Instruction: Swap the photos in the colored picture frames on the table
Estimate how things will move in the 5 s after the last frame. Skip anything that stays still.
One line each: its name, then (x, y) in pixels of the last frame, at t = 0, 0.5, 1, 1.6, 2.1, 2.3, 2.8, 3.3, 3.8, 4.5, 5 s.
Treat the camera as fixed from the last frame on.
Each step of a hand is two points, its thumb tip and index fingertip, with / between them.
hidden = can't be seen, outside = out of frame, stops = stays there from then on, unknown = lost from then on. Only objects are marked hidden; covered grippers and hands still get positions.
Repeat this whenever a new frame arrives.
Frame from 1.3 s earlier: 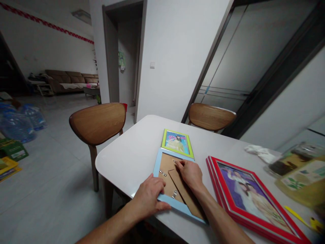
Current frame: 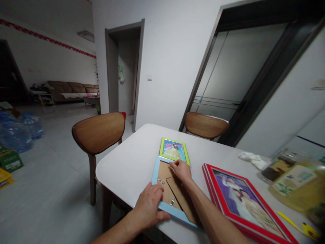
light blue picture frame: (174, 189) (192, 174) (238, 188) (241, 193) (243, 196) stops
lime green picture frame: (174, 150) (174, 150) (174, 150) (174, 150) (172, 164) (172, 185) (171, 181) (168, 171) (171, 175) stops
girl photo with beige paper insert: (174, 150) (174, 150) (174, 150) (174, 150) (172, 163) (172, 183) (170, 178) hidden hidden hidden hidden
left hand: (169, 221)/(164, 203) (183, 201)/(177, 202) (231, 206)/(224, 186) (205, 182)/(196, 169) (184, 195)/(177, 178) (185, 238)/(178, 200) (181, 215)/(177, 203) (162, 188)/(154, 167) (160, 195)/(156, 175) (164, 199)/(163, 189) (163, 198)/(163, 189)
right hand: (173, 162)/(174, 165) (191, 184)/(179, 182) (266, 195)/(262, 185) (260, 193)/(257, 186) (191, 181)/(190, 173) (193, 183)/(190, 177) (199, 179)/(196, 171) (175, 184)/(173, 176) (176, 185)/(173, 179) (186, 172)/(183, 171) (173, 188)/(170, 188)

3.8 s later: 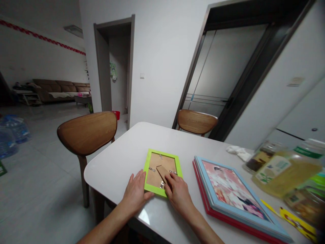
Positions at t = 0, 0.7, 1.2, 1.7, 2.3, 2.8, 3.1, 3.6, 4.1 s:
brown backing board with stand: (162, 171) (164, 172) (163, 172) (163, 171) (163, 175) (164, 175) (164, 174) (163, 171) (150, 167)
left hand: (151, 193)/(147, 173) (155, 197)/(154, 187) (154, 196)/(154, 187) (154, 196)/(154, 187) (155, 200)/(154, 189) (156, 202)/(154, 189) (156, 201)/(154, 188) (156, 196)/(156, 176) (139, 165)/(140, 165)
right hand: (167, 183)/(164, 177) (176, 169)/(174, 168) (164, 186)/(160, 186) (157, 173)/(155, 172) (160, 160)/(159, 159) (161, 161)/(160, 159) (161, 161)/(159, 160) (166, 173)/(165, 166) (168, 172)/(168, 165)

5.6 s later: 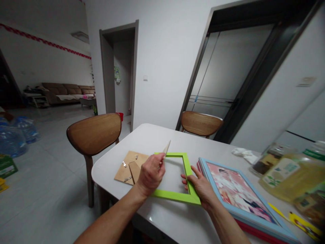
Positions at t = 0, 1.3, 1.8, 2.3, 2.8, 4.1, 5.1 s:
brown backing board with stand: (133, 168) (133, 168) (133, 168) (133, 168) (133, 168) (133, 160) (169, 174)
girl photo with beige paper insert: (164, 155) (153, 171) (154, 153) (175, 177) (172, 175) (172, 178) hidden
left hand: (161, 163)/(164, 155) (149, 188)/(153, 173) (150, 161)/(152, 156) (159, 178)/(159, 167) (164, 188)/(168, 182) (129, 178)/(128, 161) (168, 197)/(164, 187)

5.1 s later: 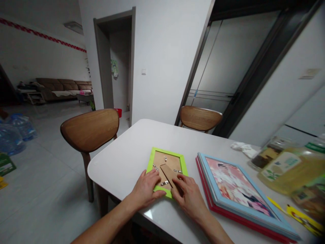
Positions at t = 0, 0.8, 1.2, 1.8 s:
left hand: (166, 193)/(163, 183) (164, 200)/(161, 185) stops
right hand: (174, 188)/(172, 179) (180, 174)/(177, 171) (178, 174)/(175, 171) (159, 170)/(156, 169)

